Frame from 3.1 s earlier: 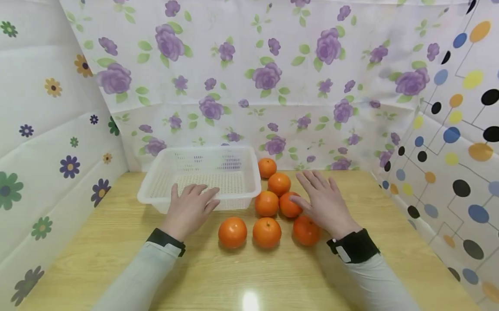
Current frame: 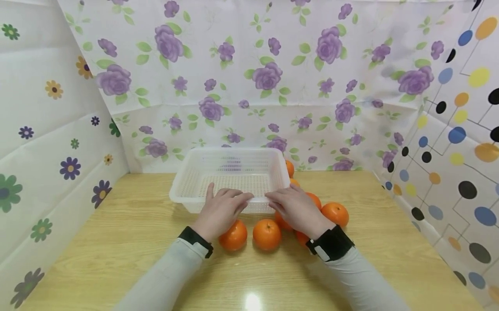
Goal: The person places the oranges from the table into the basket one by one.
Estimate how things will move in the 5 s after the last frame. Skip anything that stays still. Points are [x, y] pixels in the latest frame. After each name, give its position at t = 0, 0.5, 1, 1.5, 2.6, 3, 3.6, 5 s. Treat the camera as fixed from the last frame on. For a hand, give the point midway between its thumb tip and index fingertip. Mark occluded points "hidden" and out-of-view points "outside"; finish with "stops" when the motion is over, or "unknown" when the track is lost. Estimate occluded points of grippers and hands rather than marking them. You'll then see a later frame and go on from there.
white plastic basket: [232, 180] [234, 180] [238, 179] [242, 178] [248, 178] stops
left hand: [248, 199] [250, 200] [250, 209] [240, 219] [242, 233] [242, 236] [241, 237] [240, 228]
right hand: [264, 200] [268, 202] [273, 201] [277, 200] [283, 200] stops

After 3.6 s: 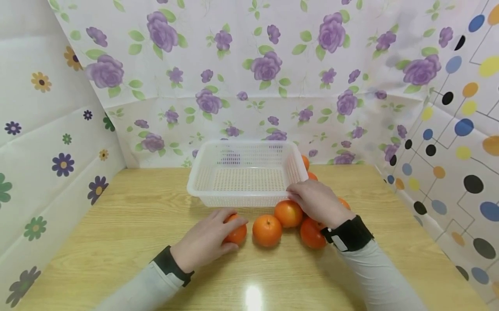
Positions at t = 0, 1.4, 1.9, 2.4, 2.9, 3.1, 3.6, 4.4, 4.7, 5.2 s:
orange: [232, 230] [232, 222] [229, 214] [227, 196] [225, 180] [223, 174] [222, 168] [223, 169] [225, 172] [222, 178]
left hand: [240, 233] [239, 225] [237, 219] [234, 200] [233, 182] [230, 176] [228, 169] [229, 170] [230, 171] [229, 177]

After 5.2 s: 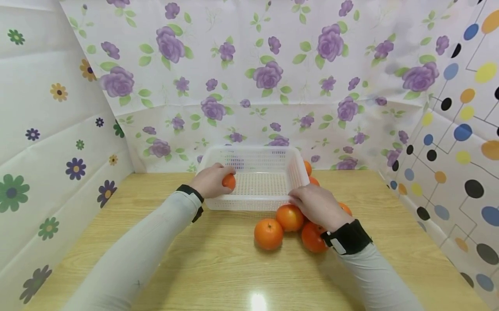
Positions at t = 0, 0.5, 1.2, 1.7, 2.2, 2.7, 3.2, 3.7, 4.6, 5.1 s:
orange: [225, 181] [223, 184] [222, 187] stops
left hand: [231, 181] [229, 183] [227, 187] [227, 188] [226, 188] [226, 188] [228, 189] [230, 185] [234, 173] [234, 171]

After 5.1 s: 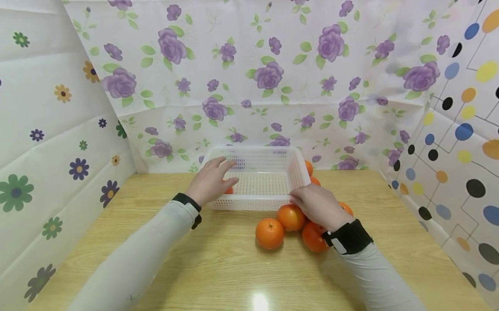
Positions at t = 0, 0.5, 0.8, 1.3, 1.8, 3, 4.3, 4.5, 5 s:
left hand: [235, 171] [235, 172] [235, 172] [235, 177] [236, 181] [253, 199] [274, 228] [276, 232] [277, 232]

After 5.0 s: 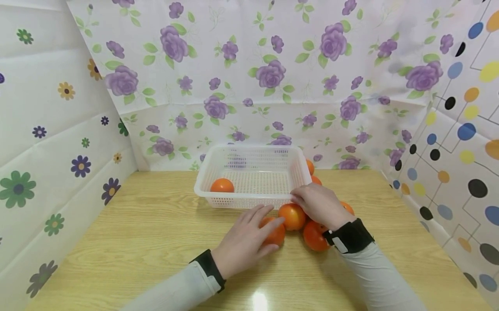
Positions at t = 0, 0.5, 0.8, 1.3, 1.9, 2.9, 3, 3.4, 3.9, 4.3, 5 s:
orange: [271, 232] [271, 232] [271, 232] [271, 232] [272, 232] [271, 232] [271, 232] [271, 232] [272, 231] [271, 226] [270, 220]

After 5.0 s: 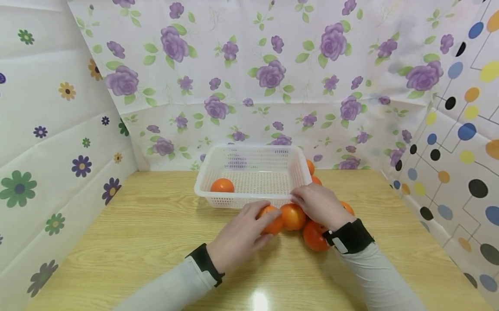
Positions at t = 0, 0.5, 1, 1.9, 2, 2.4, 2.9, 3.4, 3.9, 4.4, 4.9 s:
orange: [270, 220] [267, 214] [265, 210] [261, 200] [260, 198] [257, 192] [251, 181] [246, 175] [242, 169] [239, 164] [238, 160]
left hand: [274, 223] [272, 217] [270, 213] [265, 202] [264, 200] [261, 193] [256, 183] [250, 176] [247, 170] [245, 164] [242, 157]

